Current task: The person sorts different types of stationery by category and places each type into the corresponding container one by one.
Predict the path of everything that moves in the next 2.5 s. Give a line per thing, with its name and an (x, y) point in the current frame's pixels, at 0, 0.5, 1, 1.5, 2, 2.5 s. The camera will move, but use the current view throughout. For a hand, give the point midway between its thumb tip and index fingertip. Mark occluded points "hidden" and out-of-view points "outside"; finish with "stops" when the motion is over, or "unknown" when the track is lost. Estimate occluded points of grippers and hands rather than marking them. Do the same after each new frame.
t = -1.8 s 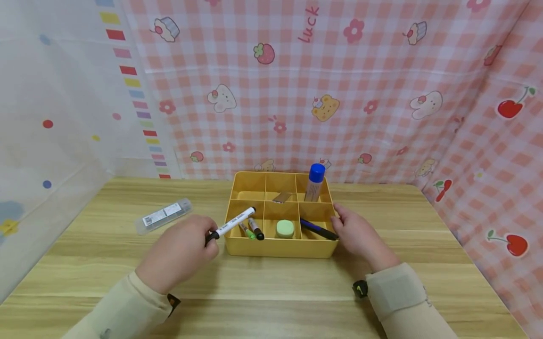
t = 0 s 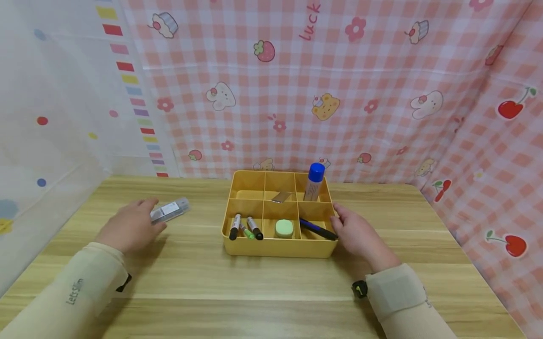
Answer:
clear plastic case with white label: (162, 215) (163, 214) (162, 214) (165, 206) (186, 193) hidden
left hand: (170, 210) (163, 215) (161, 217) (164, 209) (186, 199) unknown

